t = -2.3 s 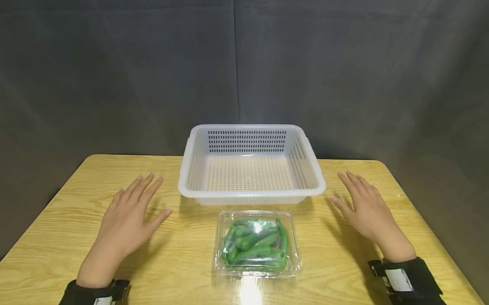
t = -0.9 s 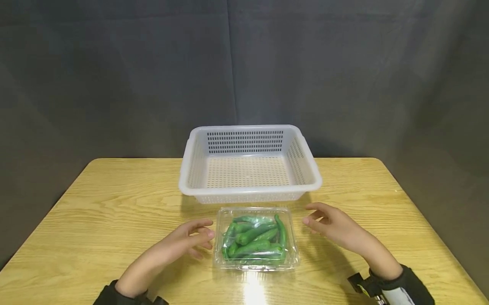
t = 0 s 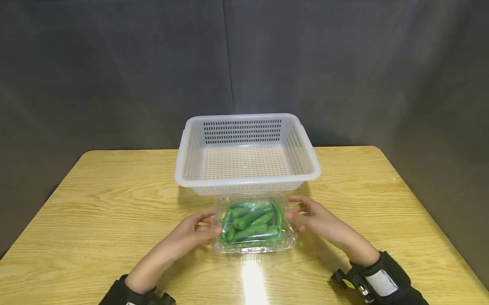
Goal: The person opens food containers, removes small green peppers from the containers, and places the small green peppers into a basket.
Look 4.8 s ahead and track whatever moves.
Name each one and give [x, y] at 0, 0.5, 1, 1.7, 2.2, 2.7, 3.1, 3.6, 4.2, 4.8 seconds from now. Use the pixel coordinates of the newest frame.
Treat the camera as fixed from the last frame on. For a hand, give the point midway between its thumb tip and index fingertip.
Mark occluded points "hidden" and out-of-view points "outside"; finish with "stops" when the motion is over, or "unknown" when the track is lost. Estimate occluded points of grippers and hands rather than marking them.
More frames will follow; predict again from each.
left hand: [220, 215] [219, 210] [227, 223] [230, 237] [229, 232] [231, 232] [230, 229] stops

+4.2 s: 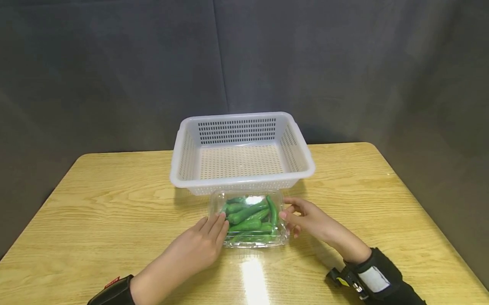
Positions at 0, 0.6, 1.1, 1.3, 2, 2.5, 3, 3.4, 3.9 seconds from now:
left hand: [226, 226] [226, 226] [226, 226] [226, 225] [226, 221] [233, 225] [243, 226] [253, 226] [264, 225]

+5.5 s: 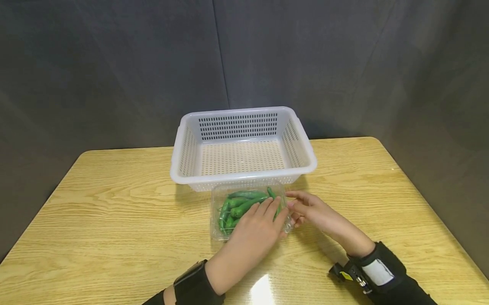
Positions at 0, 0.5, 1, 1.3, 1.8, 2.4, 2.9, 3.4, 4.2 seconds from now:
clear plastic clamshell container: [251, 212] [250, 212] [250, 212] [250, 212] [250, 212] [251, 212] [250, 212] [251, 220] [254, 228]
left hand: [285, 217] [282, 212] [282, 213] [283, 213] [283, 213] [283, 210] [280, 203] [272, 200] [261, 190]
right hand: [285, 196] [286, 197] [285, 197] [284, 197] [285, 197] [285, 197] [284, 203] [282, 207] [288, 206]

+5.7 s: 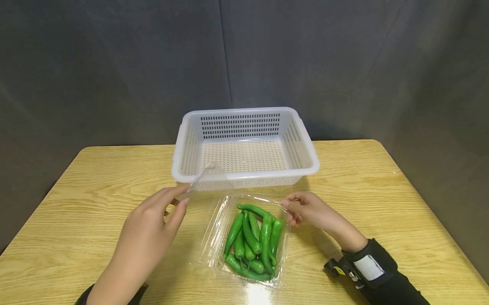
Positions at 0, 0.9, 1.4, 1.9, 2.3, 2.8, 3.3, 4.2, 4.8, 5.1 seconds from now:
clear plastic clamshell container: [251, 241] [253, 240] [254, 235] [253, 230] stops
left hand: [194, 192] [168, 213] [168, 219] [173, 219] [173, 218] [176, 221] [176, 221] [205, 217] [215, 254] [211, 258]
right hand: [282, 203] [276, 196] [276, 192] [275, 187] [274, 186] [276, 185] [280, 187] [282, 190] [282, 193] [271, 198]

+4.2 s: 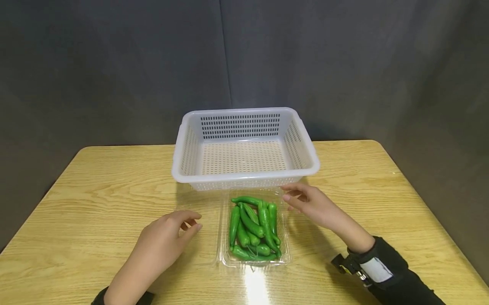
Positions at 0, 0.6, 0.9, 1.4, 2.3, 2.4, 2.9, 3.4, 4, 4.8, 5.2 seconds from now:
small green pepper: [250, 224] [250, 224] [250, 224] [250, 224] [244, 221] [244, 221] [244, 218] [244, 210] [242, 189] [254, 167] [260, 166]
left hand: [205, 217] [215, 254] [211, 259] [216, 260] stops
right hand: [282, 190] [282, 193] [271, 198] [252, 207] [251, 222] [253, 222] [254, 215] [257, 205] [258, 185] [267, 166] [274, 164]

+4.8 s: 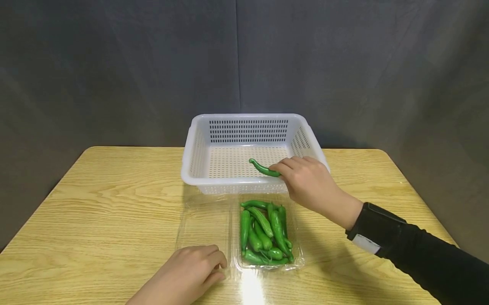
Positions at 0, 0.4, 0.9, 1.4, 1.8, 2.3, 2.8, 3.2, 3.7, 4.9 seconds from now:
small green pepper: [265, 170] [271, 169] [277, 170] [283, 170] [284, 171] [282, 174] [275, 169] [269, 166] stops
right hand: [277, 170] [283, 168] [290, 168] [293, 169] [295, 171] [289, 169] [287, 169] [283, 168] [282, 166] [269, 215]

